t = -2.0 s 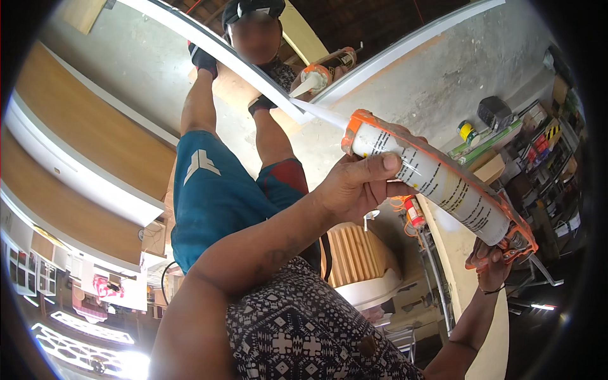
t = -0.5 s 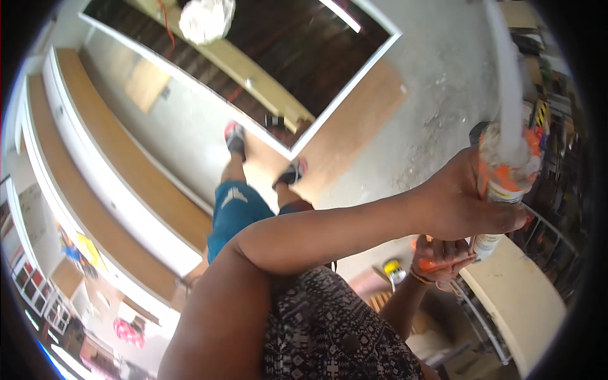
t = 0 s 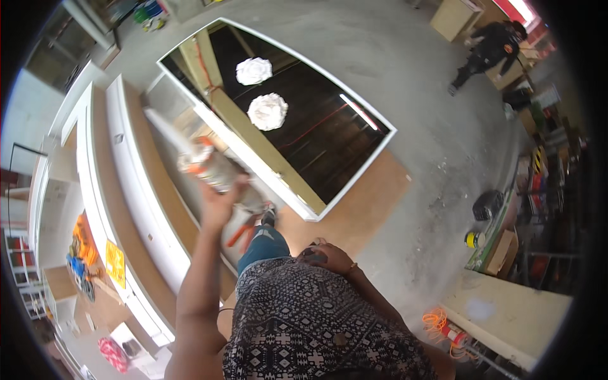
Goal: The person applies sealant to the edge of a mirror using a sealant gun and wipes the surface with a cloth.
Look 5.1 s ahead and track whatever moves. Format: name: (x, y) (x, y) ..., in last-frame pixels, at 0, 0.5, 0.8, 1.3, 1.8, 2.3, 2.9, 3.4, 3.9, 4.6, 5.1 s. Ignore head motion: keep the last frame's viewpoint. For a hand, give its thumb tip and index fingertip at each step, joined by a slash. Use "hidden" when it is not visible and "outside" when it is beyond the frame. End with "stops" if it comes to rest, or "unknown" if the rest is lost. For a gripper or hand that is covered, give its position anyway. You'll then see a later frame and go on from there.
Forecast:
orange sealant gun with white cartridge: (231, 187) (185, 262) (174, 269) (146, 242) (152, 222) (154, 209) (149, 202) (136, 189) stops
stained round white cloth: (268, 111) (268, 111) (268, 111) (291, 121) (305, 94) (165, 104) (116, 101) (130, 101) (147, 109) (143, 89) (135, 101)
left hand: (243, 178)/(224, 162) (193, 258)/(188, 253) (183, 266)/(180, 263) (150, 237)/(151, 237) (154, 217)/(155, 219) (158, 204)/(157, 205) (155, 201)/(149, 197) (157, 115)/(163, 106) (159, 117)/(159, 104) (142, 105)/(157, 108) (134, 116)/(146, 117)
right hand: (312, 258)/(311, 251) (300, 190)/(307, 183) (283, 143)/(291, 141) (314, 135)/(312, 140) (323, 93)/(325, 91) (176, 94)/(181, 92) (134, 91)/(138, 95) (151, 94)/(154, 94) (159, 112)/(162, 110) (154, 95)/(155, 93) (165, 70)/(165, 64)

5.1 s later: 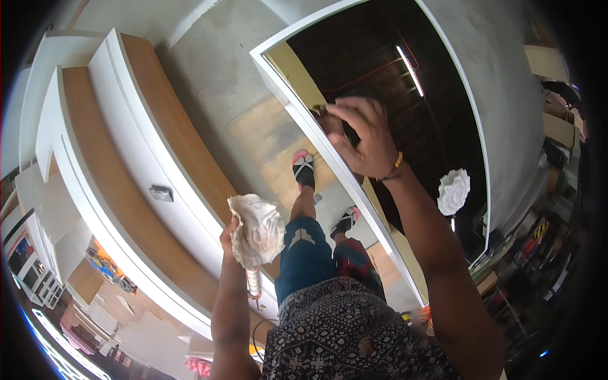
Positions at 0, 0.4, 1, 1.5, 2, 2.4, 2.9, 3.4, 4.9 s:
stained round white cloth: (257, 230) (274, 243) (280, 240) (285, 250) (289, 259) (293, 266) (311, 278) (327, 289) hidden
left hand: (239, 224)/(262, 214) (251, 229)/(272, 223) (259, 231)/(279, 224) unknown
right hand: (339, 148)/(337, 121) (297, 109)/(292, 80) (296, 113)/(291, 87) (308, 127)/(303, 94) (322, 150)/(315, 121) (336, 184)/(331, 155) (361, 212)/(358, 188) (376, 228)/(376, 208) (400, 269)/(403, 258)

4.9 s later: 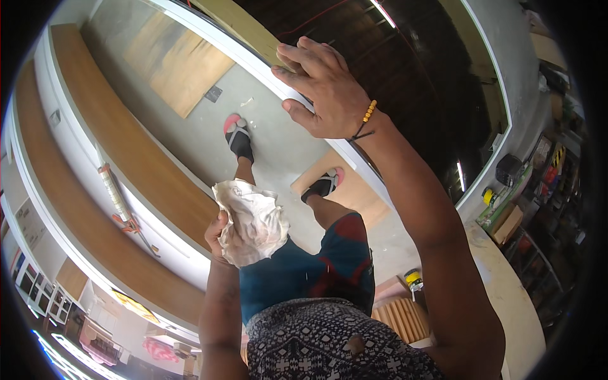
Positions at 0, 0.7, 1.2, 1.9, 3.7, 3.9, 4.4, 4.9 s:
stained round white cloth: hidden (269, 240) (291, 254) (326, 267) (369, 265) (369, 270) (365, 265) (350, 248)
right hand: (290, 104)/(284, 74) (353, 163)/(350, 137) (375, 195)/(374, 172) (400, 225)/(400, 208) (398, 299)/(408, 273) (385, 297)/(393, 278) (374, 284)/(377, 284) (405, 266)/(408, 254)

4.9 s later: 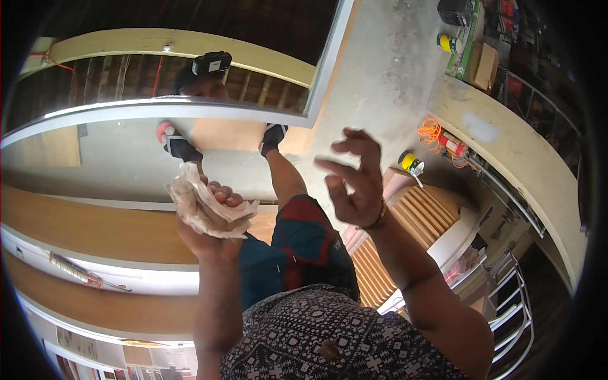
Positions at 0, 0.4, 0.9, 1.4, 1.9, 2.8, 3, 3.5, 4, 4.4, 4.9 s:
stained round white cloth: (209, 204) (197, 208) (204, 209) (235, 191) (231, 198) (209, 208) (210, 209) (209, 208) (213, 207) (228, 198) (179, 221)
left hand: (179, 194)/(204, 178) (170, 202)/(193, 183) (177, 202)/(199, 181) (200, 191)/(227, 167) (200, 186)/(218, 167) (181, 199)/(201, 189) (180, 202)/(199, 185) (182, 201)/(199, 187) (184, 201)/(203, 187) (192, 194)/(214, 171) (156, 214)/(177, 203)
right hand: (325, 182)/(322, 160) (318, 120)/(333, 70) (311, 147)/(314, 99) (267, 234)/(258, 210) (269, 234)/(266, 235) (316, 140)/(319, 104) (318, 141)/(318, 106) (318, 146)/(318, 112) (320, 153)/(321, 122) (274, 222)/(272, 188) (211, 250)/(200, 252)

